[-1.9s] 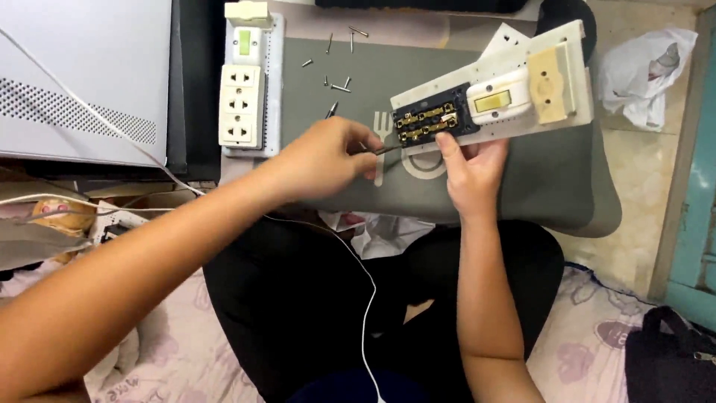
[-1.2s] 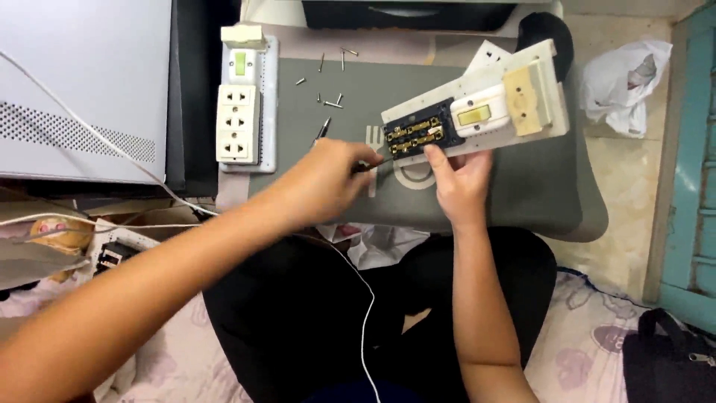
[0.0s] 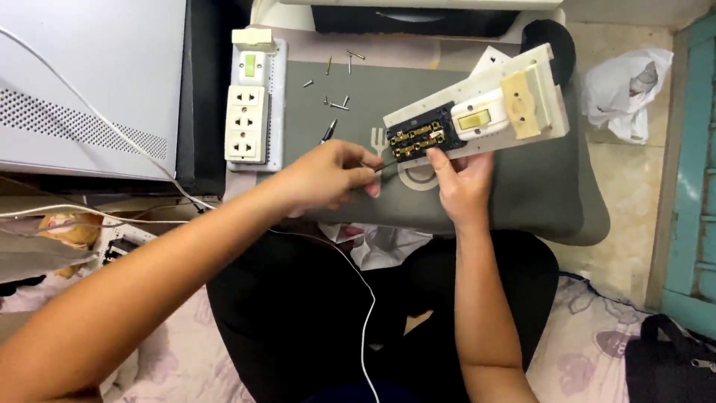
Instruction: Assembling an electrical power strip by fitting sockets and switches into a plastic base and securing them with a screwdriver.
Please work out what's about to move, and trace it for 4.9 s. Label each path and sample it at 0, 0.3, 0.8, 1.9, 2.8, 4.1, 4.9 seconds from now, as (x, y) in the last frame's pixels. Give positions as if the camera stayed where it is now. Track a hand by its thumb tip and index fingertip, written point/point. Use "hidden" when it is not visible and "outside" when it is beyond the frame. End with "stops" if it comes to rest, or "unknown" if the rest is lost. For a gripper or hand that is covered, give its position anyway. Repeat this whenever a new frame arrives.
power strip base with yellow switch and brass contacts: (474, 116) (477, 114) (476, 115) (502, 109) (489, 126) (452, 135) (449, 139)
black-handled screwdriver: (374, 168) (390, 168) (384, 164) hidden (353, 126) stops
left hand: (372, 176)/(381, 170) (359, 177)/(377, 163) (366, 177)/(380, 168) (362, 190)/(372, 175) (301, 104)/(314, 93) (321, 100)/(323, 100) (337, 103)/(358, 98)
right hand: (432, 149)/(466, 110) (431, 148)/(468, 109) (430, 148)/(467, 110) (458, 139)/(511, 110) (489, 161)/(497, 100) (448, 154)/(446, 113) (441, 160)/(445, 114)

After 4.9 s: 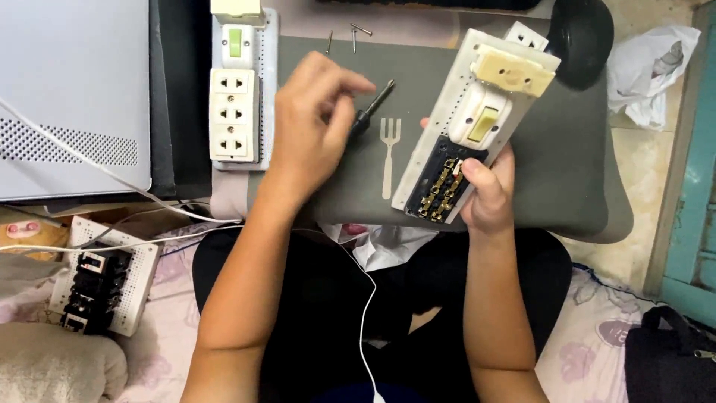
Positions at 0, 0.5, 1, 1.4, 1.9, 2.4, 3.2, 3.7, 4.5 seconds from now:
power strip base with yellow switch and brass contacts: (473, 134) (500, 121) (507, 126) (509, 126) (513, 133) (513, 139) (582, 139) (576, 136) (570, 137)
black-handled screwdriver: (366, 116) (366, 116) (366, 116) (366, 116) (368, 118) (378, 103) (437, 181) (442, 180) (428, 185)
left hand: (343, 92)/(369, 86) (396, 136)/(398, 130) (394, 142)/(391, 140) (364, 139)/(352, 123) (353, 139)/(335, 133) (363, 126)/(349, 116) (406, 183)/(394, 185) (395, 174)/(409, 184) (405, 193)/(398, 188)
right hand: (466, 161)/(468, 103) (496, 134)/(502, 95) (508, 136)/(478, 96) (509, 139)/(478, 98) (503, 153)/(465, 104) (500, 159)/(460, 110) (549, 154)/(559, 102) (542, 153)/(557, 106) (532, 154)/(553, 106)

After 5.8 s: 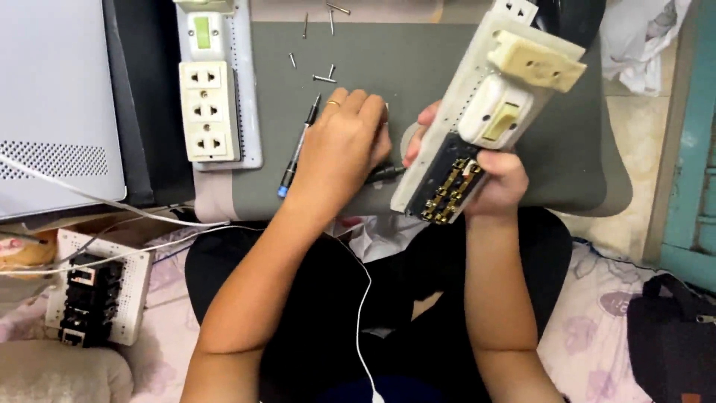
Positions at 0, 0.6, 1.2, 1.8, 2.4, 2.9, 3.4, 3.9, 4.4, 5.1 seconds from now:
power strip base with yellow switch and brass contacts: (487, 125) (474, 121) (473, 120) (473, 121) (473, 121) (458, 127) (456, 128) (455, 128) (452, 132) (444, 143)
left hand: (372, 121)/(369, 126) (348, 92)/(339, 98) (294, 65)/(300, 64) (294, 54)/(303, 49) (335, 84)/(337, 86) (419, 139)/(418, 142) (421, 142)/(423, 141) (427, 140)/(418, 143) (416, 142)/(424, 141) (398, 146)/(416, 152)
right hand: (480, 157)/(425, 121) (470, 149)/(421, 111) (469, 147)/(419, 111) (469, 144)/(434, 98) (467, 148)/(431, 102) (457, 153)/(439, 105) (455, 154)/(436, 106) (456, 154)/(439, 108) (456, 154)/(433, 108) (450, 159)/(411, 120)

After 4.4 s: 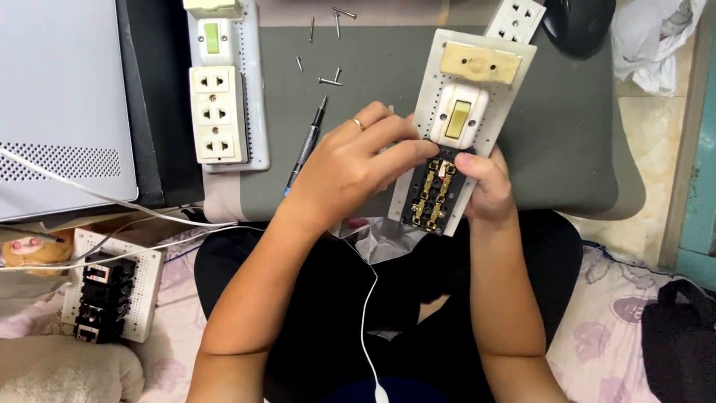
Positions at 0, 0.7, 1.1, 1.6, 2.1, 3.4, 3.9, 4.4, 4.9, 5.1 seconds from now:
power strip base with yellow switch and brass contacts: (458, 133) (448, 144) (438, 150) (485, 123) (617, 118) (535, 126) (542, 132) (536, 134) (525, 130) (512, 129)
black-handled screwdriver: (378, 175) (378, 175) (378, 175) (378, 175) (384, 121) (361, 79) (378, 82) (369, 72) (413, 116) (407, 116)
white three-outlet socket cover: (515, 23) (515, 23) (515, 23) (515, 23) (515, 23) (437, 81) (490, 83) (477, 65) (501, 147) (485, 147)
left hand: (420, 144)/(427, 143) (403, 148)/(420, 153) (423, 166)/(410, 155) (299, 79)/(296, 81) (376, 135)/(357, 129) (404, 121)/(371, 91) (412, 138)/(388, 90) (401, 139)/(378, 84) (429, 179)/(426, 128) (425, 183)/(422, 123)
right hand: (461, 156)/(438, 110) (454, 160)/(415, 122) (451, 155)/(424, 122) (495, 143)/(438, 91) (658, 134)/(609, 74) (653, 144)/(609, 64) (646, 157)/(608, 72) (632, 152)/(595, 73) (621, 163)/(590, 83) (605, 160)/(575, 83)

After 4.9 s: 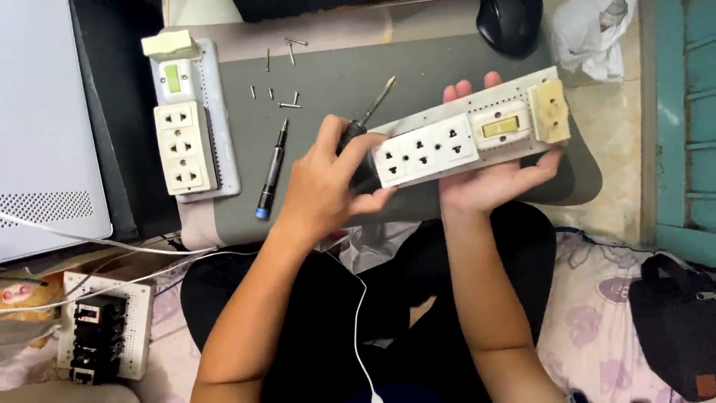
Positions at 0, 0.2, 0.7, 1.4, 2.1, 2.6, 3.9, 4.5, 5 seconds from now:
power strip base with yellow switch and brass contacts: (470, 131) (459, 131) (428, 145) (416, 147) (398, 152) stops
black-handled screwdriver: (355, 131) (351, 131) (336, 129) (331, 129) (213, 83) (226, 83) (318, 125) (328, 130) (326, 122)
white three-outlet socket cover: (424, 151) (414, 152) (375, 159) (363, 160) (334, 167) (341, 167) stops
left hand: (388, 186)/(377, 139) (386, 190)/(374, 135) (365, 184)/(351, 143) (366, 185)/(350, 143) (230, 120)/(239, 74) (236, 123)/(254, 102) (341, 157)/(353, 144) (352, 162)/(342, 161) (322, 161)/(337, 115)
right hand: (556, 151)/(518, 82) (543, 150)/(508, 83) (522, 98)/(517, 68) (390, 178)/(386, 134) (372, 181)/(366, 137) (374, 179)/(367, 136) (370, 179)/(368, 138) (376, 182)/(369, 140) (376, 182)/(371, 140)

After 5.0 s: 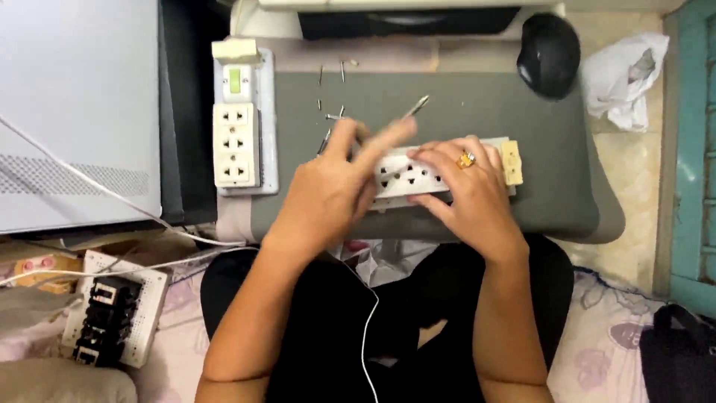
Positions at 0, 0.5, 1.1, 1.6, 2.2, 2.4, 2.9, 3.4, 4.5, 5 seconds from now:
black-handled screwdriver: (386, 134) (362, 158) (382, 157) (393, 157) (409, 157) (408, 159) (404, 162) (409, 164) hidden hidden
left hand: (370, 170)/(394, 129) (382, 169)/(327, 127) (404, 163)/(392, 127) (412, 164)/(427, 145) (420, 168)/(432, 140) (426, 161)/(444, 147) (422, 158)/(429, 140) (422, 169)/(436, 145) (416, 161)/(431, 152) (412, 162)/(435, 150)

